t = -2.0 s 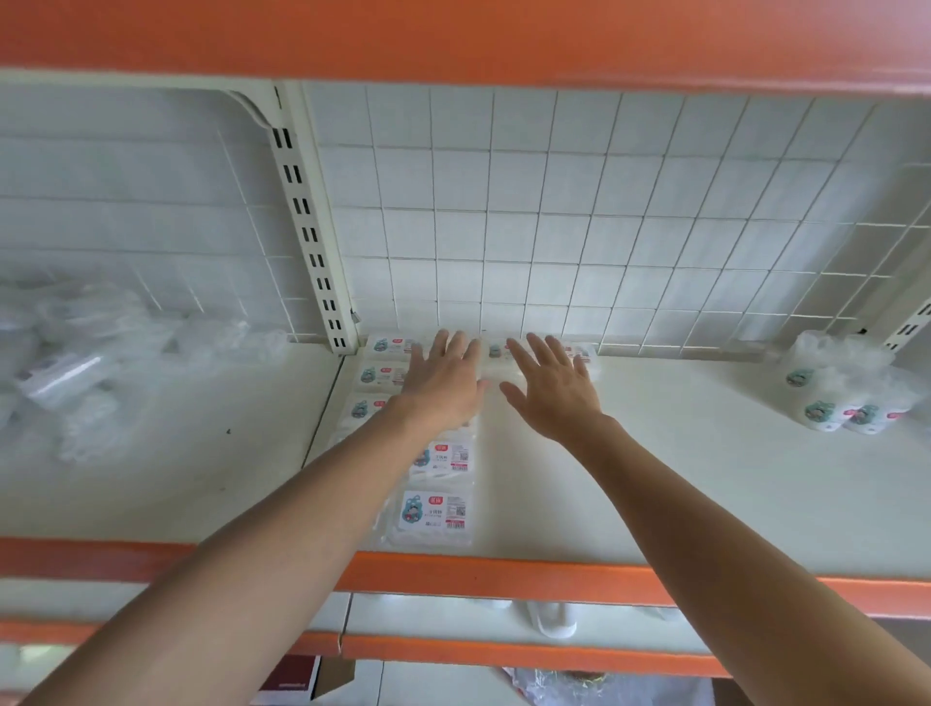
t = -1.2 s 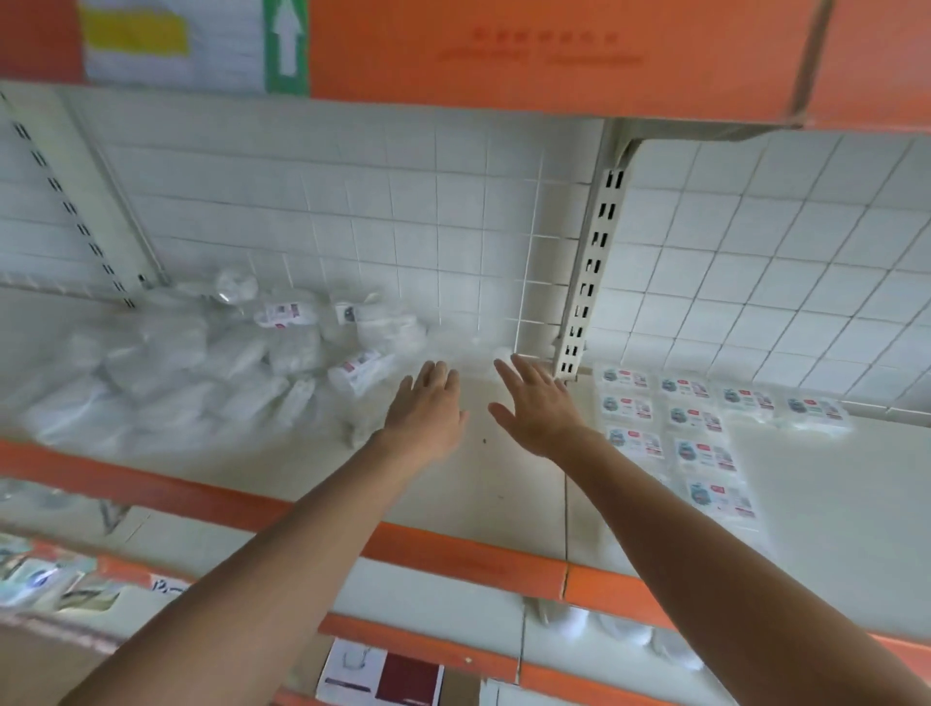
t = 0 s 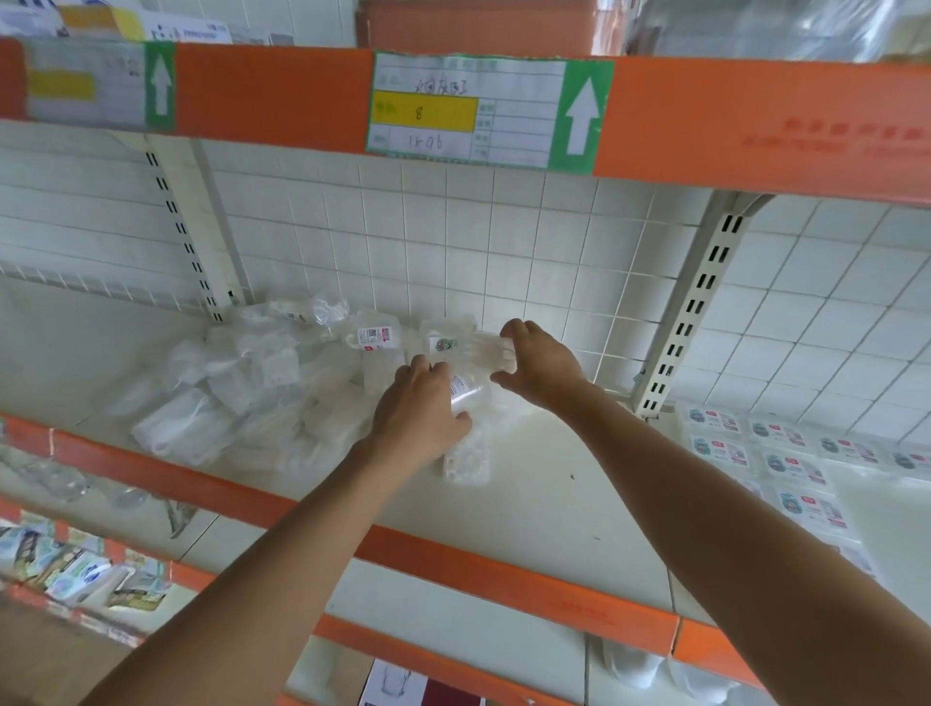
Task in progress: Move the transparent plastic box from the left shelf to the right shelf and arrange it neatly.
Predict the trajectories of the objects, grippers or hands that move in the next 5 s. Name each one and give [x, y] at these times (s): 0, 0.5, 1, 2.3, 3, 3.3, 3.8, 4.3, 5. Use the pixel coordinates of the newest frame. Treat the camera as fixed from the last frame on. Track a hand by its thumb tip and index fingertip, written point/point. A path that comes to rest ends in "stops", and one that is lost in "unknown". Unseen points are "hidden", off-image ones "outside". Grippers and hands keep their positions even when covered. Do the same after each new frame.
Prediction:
clear round cotton swab container: [463, 387] [703, 449] outside hidden outside stops
clear round cotton swab container: [492, 354] [756, 444] outside outside outside outside outside outside outside
left hand: [464, 408]/[445, 380] [710, 472]/[686, 422] outside outside outside outside outside outside outside
right hand: [494, 374]/[506, 335] [747, 464]/[781, 419] outside outside outside outside outside outside outside

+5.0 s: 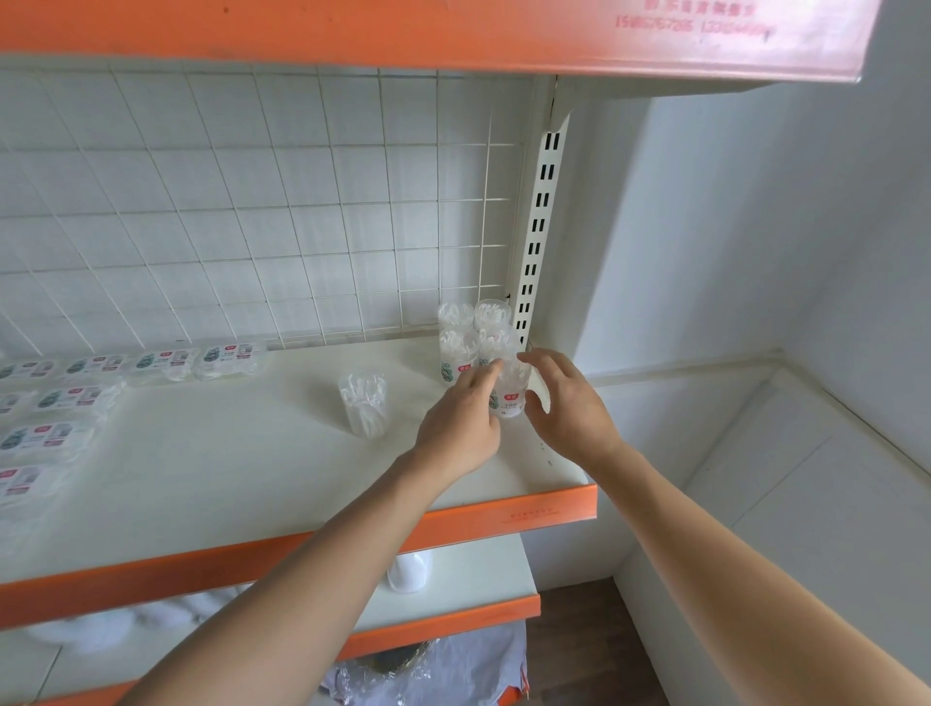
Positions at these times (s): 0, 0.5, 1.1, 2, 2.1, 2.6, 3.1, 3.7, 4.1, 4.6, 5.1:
clear round cotton swab container: [364, 405] [374, 389] [388, 370] [471, 368] [473, 369] [455, 398] [461, 395] stops
clear round cotton swab container: [509, 390] [498, 394] [479, 401] [479, 401] [479, 401] [479, 401] [494, 392] [496, 389] [498, 389] [498, 390] [507, 386]
left hand: [482, 409]/[500, 355] [397, 405]/[380, 335] [393, 345]/[376, 335] [458, 337]/[459, 321] [451, 333]/[459, 319] [454, 384]/[455, 361] [455, 395]/[454, 369] [457, 392]/[455, 365] [454, 390]/[456, 362] [461, 390]/[453, 356] [433, 377]/[422, 332]
right hand: [530, 394]/[523, 355] [449, 398]/[453, 333] [402, 389]/[412, 339] [477, 359]/[481, 318] [485, 362]/[480, 322] [516, 373]/[504, 350] [519, 385]/[508, 365] [520, 383]/[507, 366] [524, 380]/[509, 363] [520, 382]/[509, 358] [473, 388]/[489, 330]

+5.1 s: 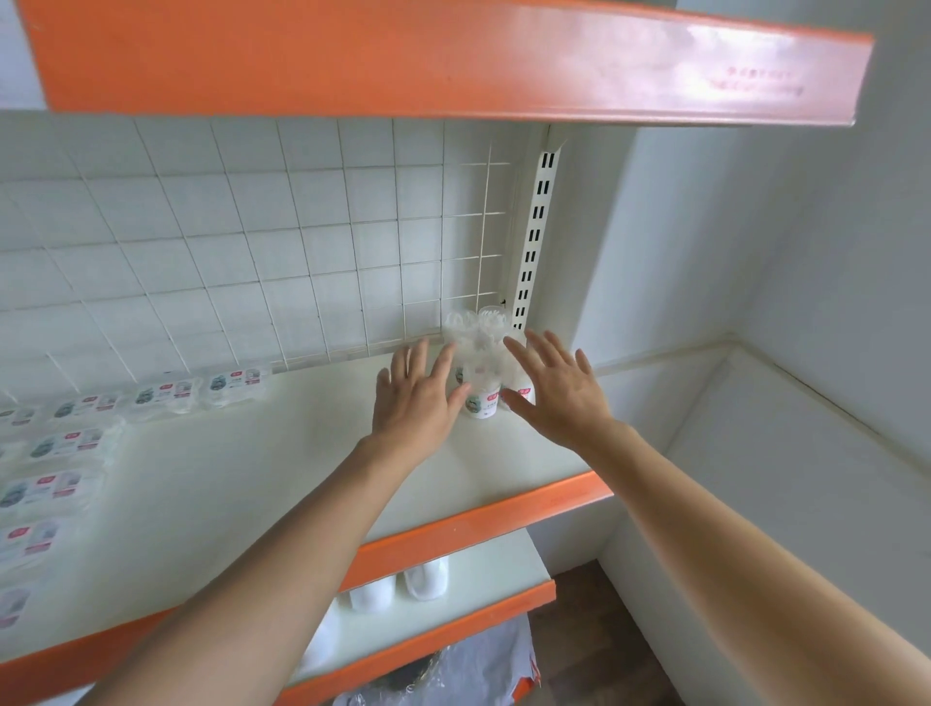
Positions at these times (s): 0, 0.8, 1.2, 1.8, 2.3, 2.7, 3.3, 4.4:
flat transparent plastic box: hidden outside outside outside outside outside outside [66, 494]
flat transparent plastic box: hidden hidden hidden hidden hidden hidden outside [202, 478]
left hand: [464, 382]/[445, 341] [106, 595]/[38, 514] outside outside outside outside outside [38, 534]/[29, 482]
right hand: [503, 387]/[510, 333] [189, 572]/[190, 478] outside outside outside outside outside [174, 511]/[200, 452]

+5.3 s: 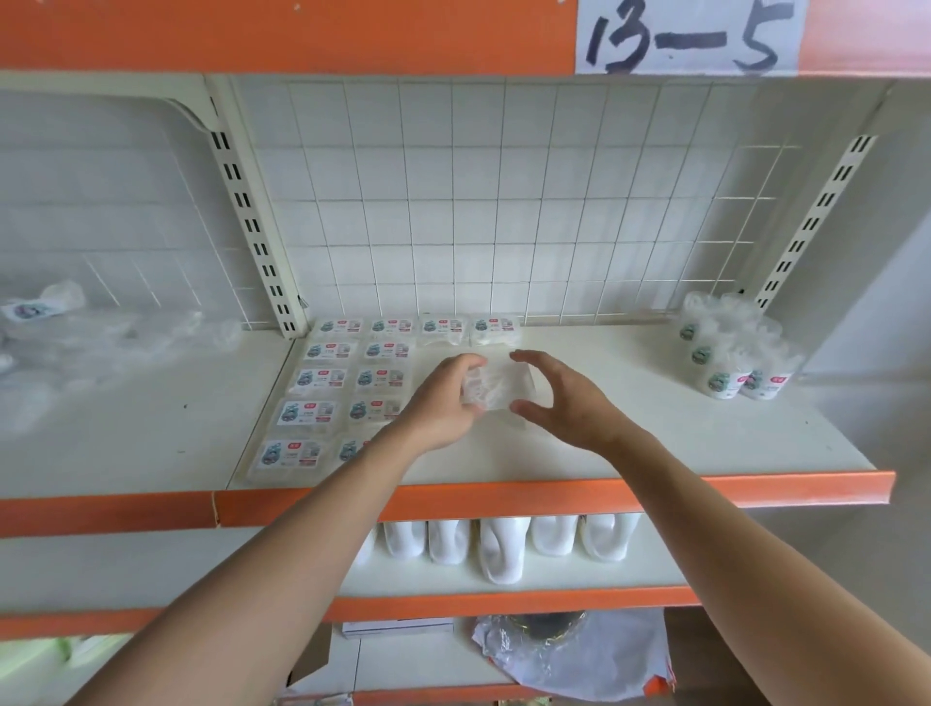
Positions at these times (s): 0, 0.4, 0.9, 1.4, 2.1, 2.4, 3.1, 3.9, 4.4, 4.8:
flat transparent plastic box: [498, 386] [495, 373] [490, 374] [482, 371] [448, 369] [443, 351] stops
flat transparent plastic box: hidden hidden hidden hidden [565, 419] [565, 419] [565, 419] [538, 404] [508, 377] [509, 378]
left hand: [478, 404]/[483, 359] [490, 366]/[481, 364] [472, 373]/[481, 368] [453, 364]/[454, 348] [394, 378]/[397, 361] [399, 373]/[399, 360] [406, 374]/[401, 359] [503, 397]/[507, 393] [483, 380]/[485, 372] [478, 382]/[476, 365]
right hand: [512, 403]/[513, 354] [492, 399]/[495, 338] [474, 405]/[482, 340] [480, 400]/[490, 343] [460, 405]/[457, 382] [452, 384]/[442, 352] [448, 389]/[440, 353] [523, 426]/[526, 362] [511, 405]/[522, 357] [517, 409]/[522, 355]

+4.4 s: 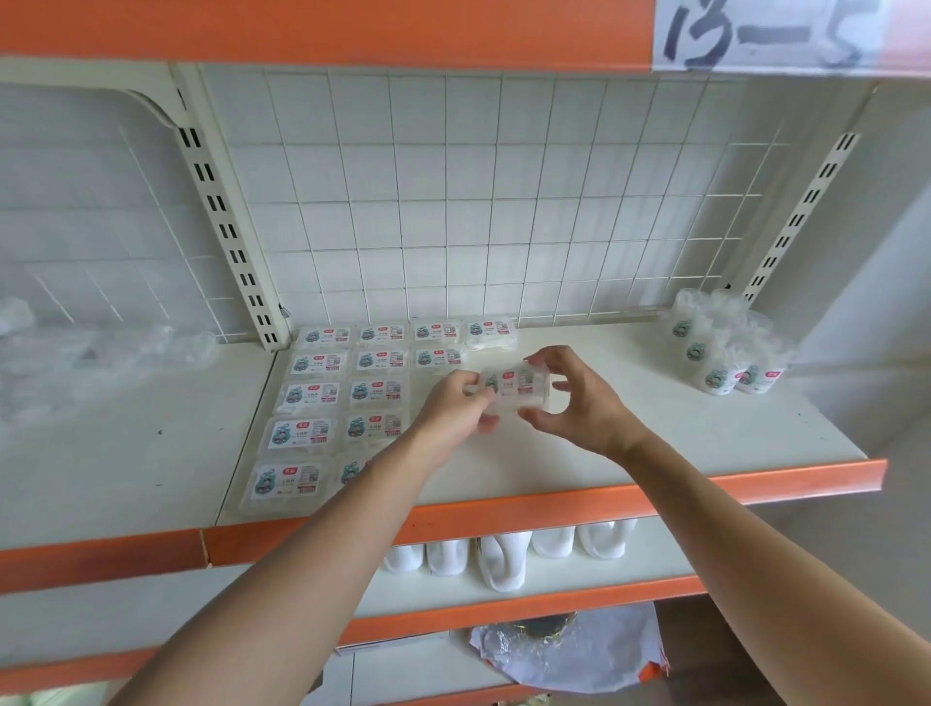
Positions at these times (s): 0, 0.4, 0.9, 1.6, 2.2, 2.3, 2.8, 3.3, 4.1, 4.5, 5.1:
flat transparent plastic box: [514, 384] [513, 385] [508, 375] [495, 356] stops
flat transparent plastic box: hidden hidden hidden hidden hidden hidden hidden hidden [75, 343] [104, 351] [144, 361]
flat transparent plastic box: [193, 348] [193, 348] [193, 348] [193, 348] [193, 348] [193, 348] [193, 348] [193, 348] [193, 348] [199, 353] [204, 373]
left hand: [488, 389]/[489, 381] [482, 391]/[479, 373] [471, 381]/[471, 359] [450, 396]/[455, 367] [449, 393]/[452, 361] [452, 389]/[446, 357] [363, 390]/[330, 355] [151, 410]/[121, 370] [77, 402]/[96, 378] [120, 370]/[132, 335] [128, 364]/[151, 342]
right hand: [520, 415]/[530, 365] [524, 417]/[526, 361] [510, 397]/[513, 365] [502, 386]/[488, 352] [495, 386]/[486, 351] [491, 387]/[486, 350] [405, 391]/[403, 344] [178, 414]/[189, 349] [158, 389]/[177, 339] [171, 379]/[183, 346] [186, 392]/[194, 362]

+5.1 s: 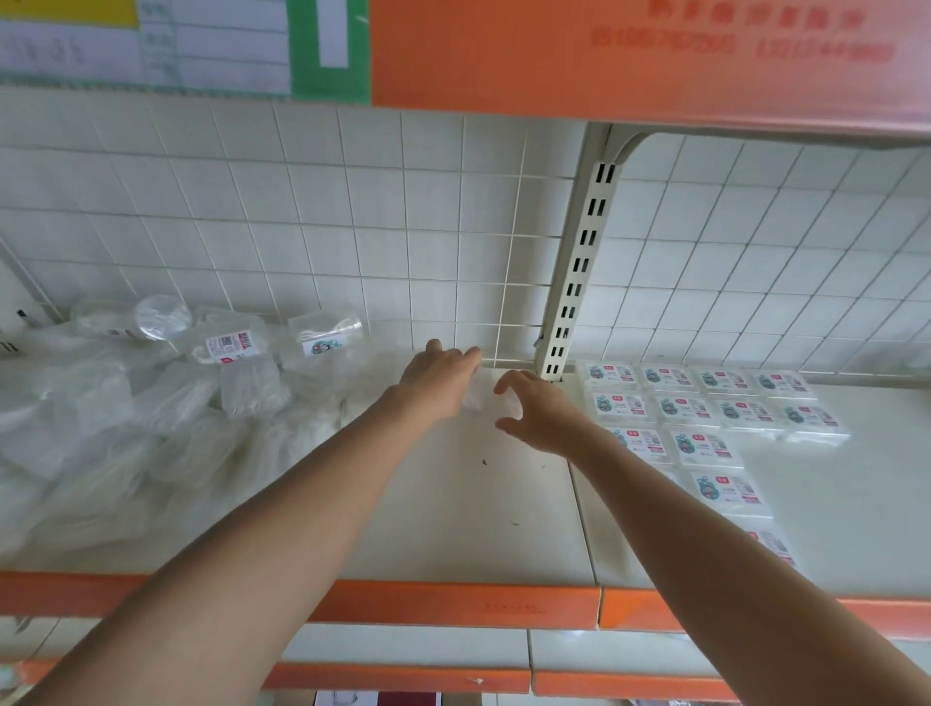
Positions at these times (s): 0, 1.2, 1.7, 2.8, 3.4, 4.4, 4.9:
flat transparent plastic box: [468, 387] [881, 474] [910, 481] [807, 462] [782, 451] [792, 450] [792, 450]
flat transparent plastic box: [505, 402] [914, 501] hidden outside outside outside outside
left hand: [451, 388]/[468, 367] [861, 497]/[835, 433] [909, 515]/[889, 437] [795, 466]/[766, 426] [770, 467]/[750, 456] [897, 511]/[895, 465] [901, 456]/[900, 474]
right hand: [498, 422]/[499, 390] [926, 519]/[889, 470] [922, 525]/[904, 472] [813, 484]/[807, 446] [793, 478]/[778, 457] outside/[926, 465] outside

